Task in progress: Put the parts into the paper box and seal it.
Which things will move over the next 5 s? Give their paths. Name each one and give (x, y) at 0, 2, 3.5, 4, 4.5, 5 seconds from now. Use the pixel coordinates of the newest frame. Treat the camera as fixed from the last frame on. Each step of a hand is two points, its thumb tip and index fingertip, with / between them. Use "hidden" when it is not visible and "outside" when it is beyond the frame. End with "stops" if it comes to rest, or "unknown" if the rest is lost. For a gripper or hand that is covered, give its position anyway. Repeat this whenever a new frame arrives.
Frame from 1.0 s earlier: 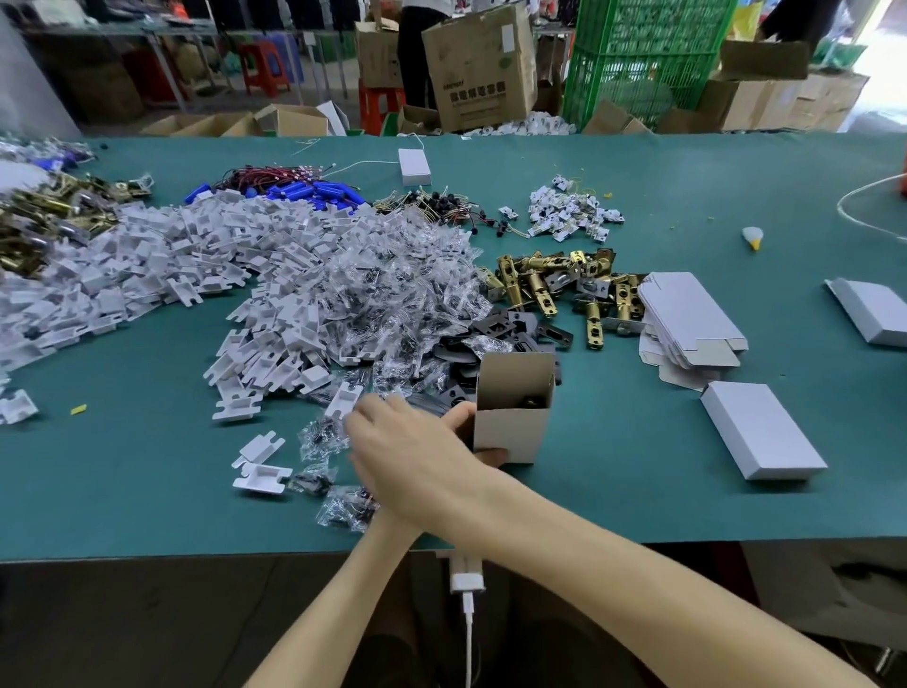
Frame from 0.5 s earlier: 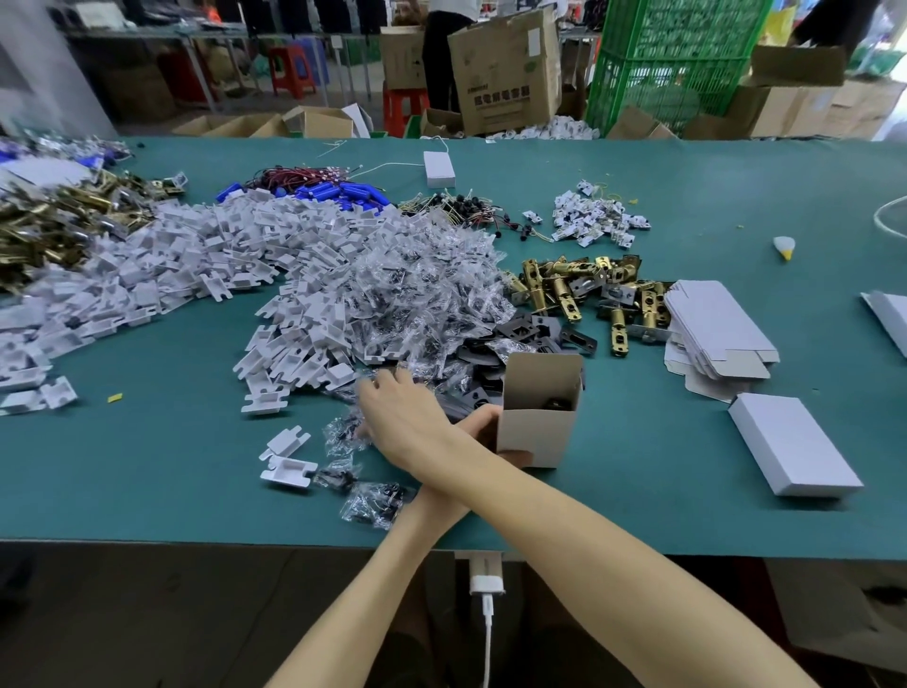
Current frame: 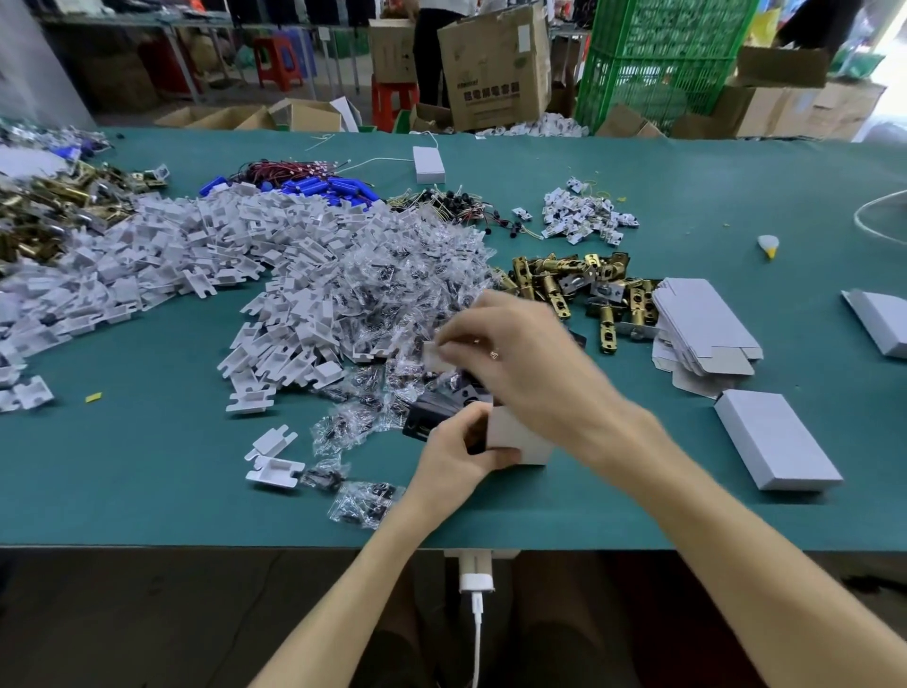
white paper box with tuck-in lid: (519, 437) hidden hidden hidden (548, 369) (525, 418)
black plate part: hidden hidden hidden hidden (435, 350) (536, 364)

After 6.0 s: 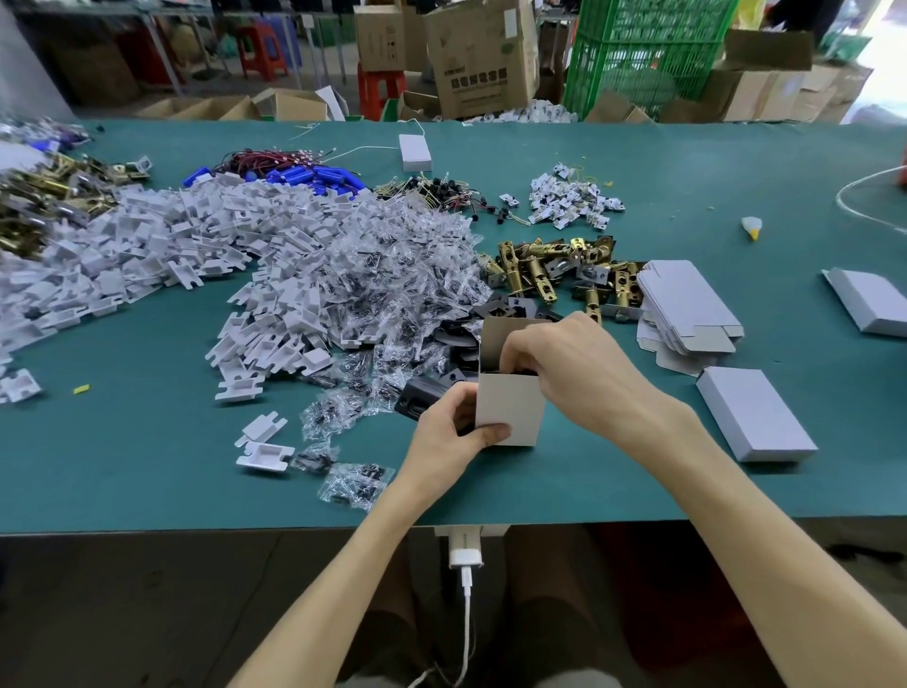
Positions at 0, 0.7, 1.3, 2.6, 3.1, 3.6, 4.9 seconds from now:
white paper box with tuck-in lid: (509, 401) (506, 402) (503, 402) hidden hidden (529, 366) (508, 398)
small clear bag of screws: hidden hidden hidden hidden (335, 369) (378, 328) (511, 362)
right hand: (543, 351)/(499, 361) (492, 386)/(526, 389) (498, 389)/(514, 380) (406, 365)/(398, 350) (375, 392)/(354, 391) (402, 331)/(400, 332) (535, 348)/(519, 355)

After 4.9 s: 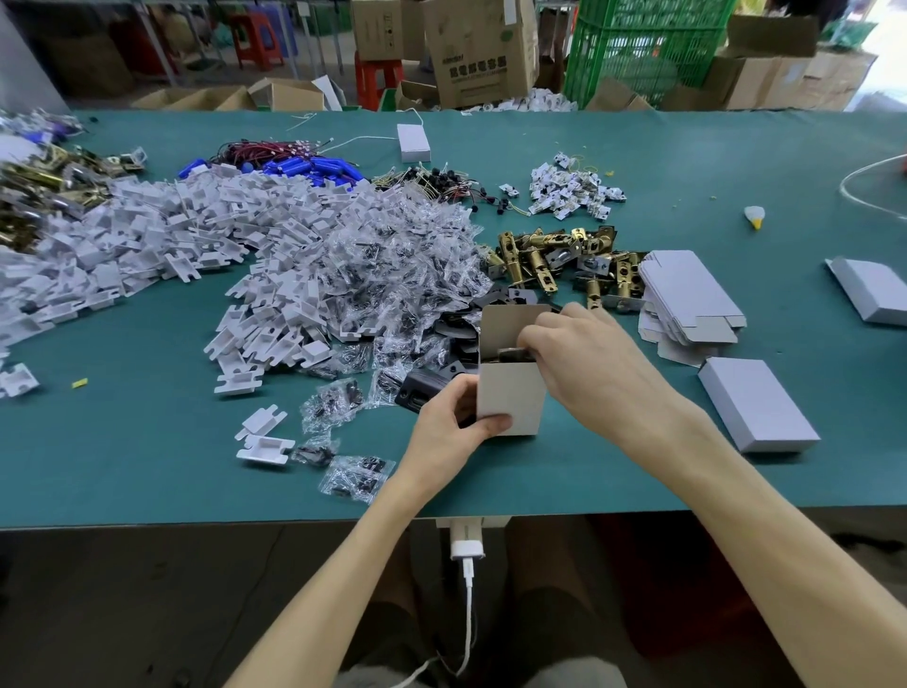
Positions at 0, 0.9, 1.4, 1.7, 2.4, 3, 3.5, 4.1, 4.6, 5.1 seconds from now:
left hand: (508, 418)/(497, 382) (509, 418)/(500, 385) (507, 420)/(498, 387) (507, 423)/(498, 390) (510, 419)/(498, 385) (507, 397)/(490, 356) (495, 390)/(478, 330) (497, 360)/(511, 340) (497, 356)/(476, 322) (496, 351)/(507, 334)
right hand: (536, 339)/(520, 346) (517, 385)/(508, 366) (513, 393)/(523, 377) (522, 394)/(528, 390) (533, 388)/(529, 366) (533, 381)/(558, 336) (532, 379)/(548, 340) (533, 376)/(540, 347) stops

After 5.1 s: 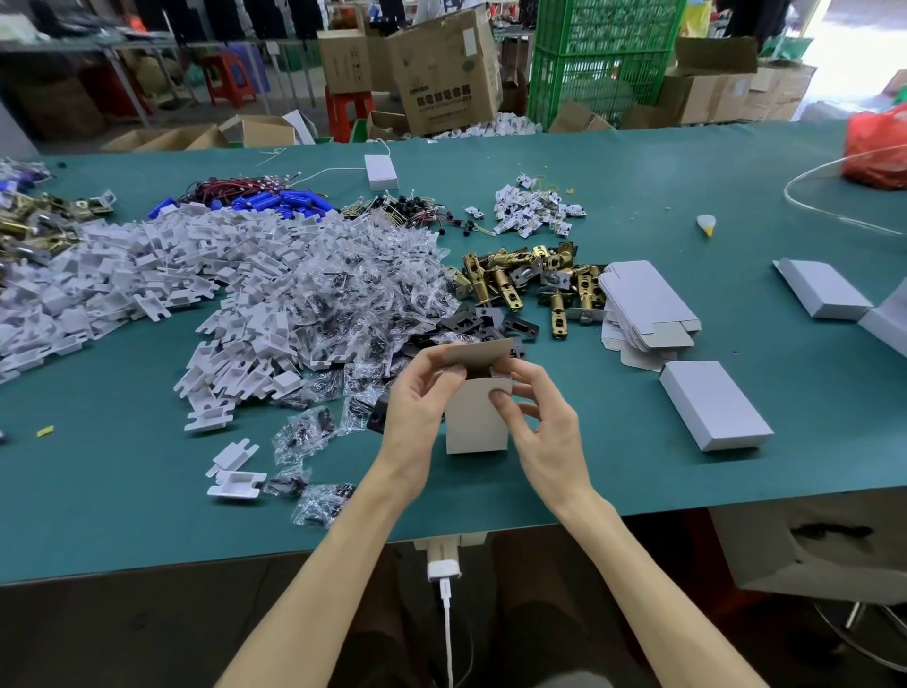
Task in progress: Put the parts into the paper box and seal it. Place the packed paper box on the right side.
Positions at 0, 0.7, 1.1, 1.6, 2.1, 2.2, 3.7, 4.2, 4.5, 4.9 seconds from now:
white paper box with tuck-in lid: (478, 409) (477, 407) (477, 408) (478, 409) (478, 409) (478, 409) hidden (557, 424) (580, 415) (652, 411)
right hand: (493, 393)/(496, 362) (489, 389)/(514, 342) (506, 364)/(490, 361) (498, 369)/(489, 358) stops

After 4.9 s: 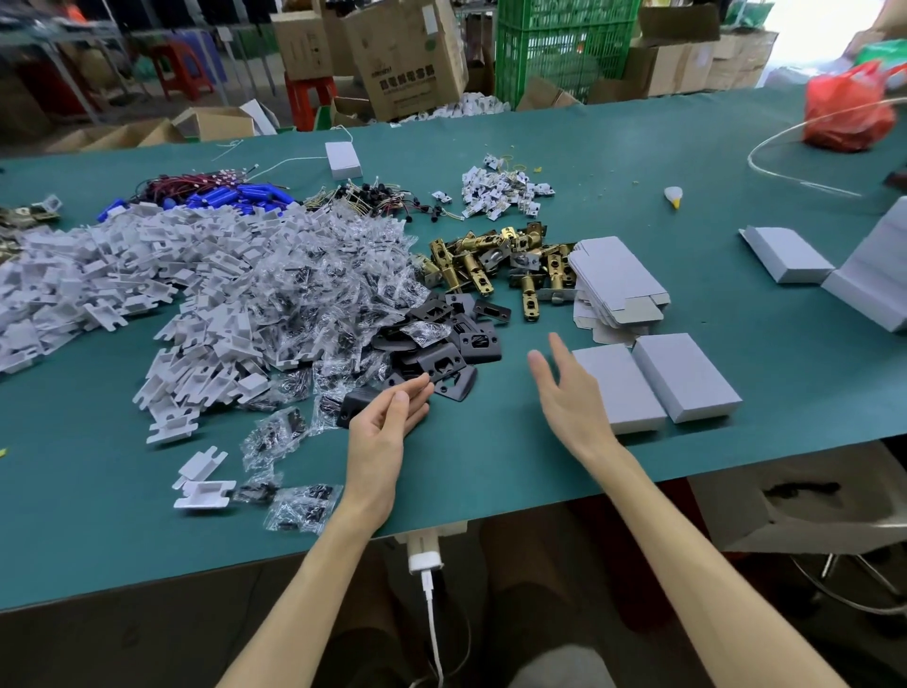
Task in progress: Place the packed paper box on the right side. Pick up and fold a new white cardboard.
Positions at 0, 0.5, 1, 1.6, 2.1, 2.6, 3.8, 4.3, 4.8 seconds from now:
white paper box with tuck-in lid: (621, 387) (690, 374) stops
closed white paper box: (686, 376) (740, 360) stops
flat white cardboard box blank: (618, 277) (618, 277) (618, 272) (448, 361) (394, 383) (387, 385) (427, 377) (427, 382) (411, 391)
left hand: (403, 395)/(423, 380) (408, 394)/(427, 379) (411, 396)/(432, 382) (415, 388)/(432, 378) (375, 372)/(418, 367) (368, 367)/(406, 358) (410, 400)/(412, 385) (391, 383)/(417, 382) (367, 374)/(413, 368)
right hand: (532, 353)/(555, 331) (593, 353)/(597, 331) (618, 318)/(609, 308) (512, 365)/(500, 351) (446, 415)/(436, 402) (416, 473)/(417, 395) (461, 410)/(456, 396) (457, 417)/(471, 370) (453, 423)/(454, 373)

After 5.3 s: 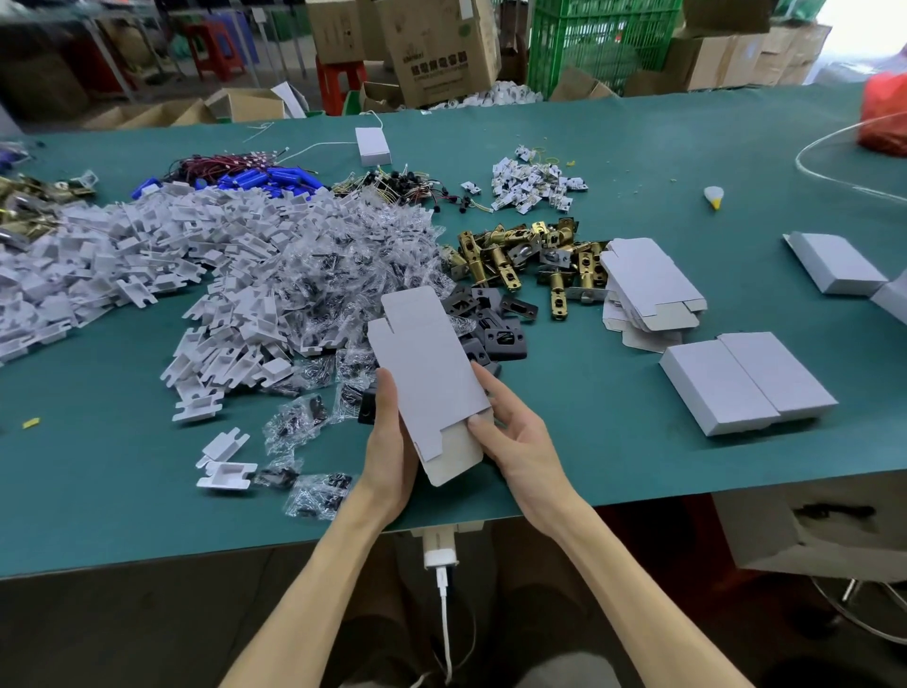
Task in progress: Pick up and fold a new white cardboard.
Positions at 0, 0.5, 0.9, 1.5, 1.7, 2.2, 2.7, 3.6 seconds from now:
flat white cardboard box blank: (429, 383) (420, 387) (427, 394) (422, 400) (440, 398) (456, 406) (464, 427) (456, 435)
left hand: (390, 366)/(441, 365) (402, 366)/(457, 359) (424, 374)/(468, 370) (429, 381)/(441, 385) (447, 379)/(442, 377) (428, 381)/(452, 394) (448, 387)/(456, 408) (435, 383)/(431, 366)
right hand: (465, 417)/(473, 370) (458, 421)/(464, 371) (456, 415)/(461, 369) (471, 438)/(437, 402) (472, 403)/(455, 409) (477, 408)/(471, 402) (494, 395)/(476, 416) (485, 396)/(507, 359)

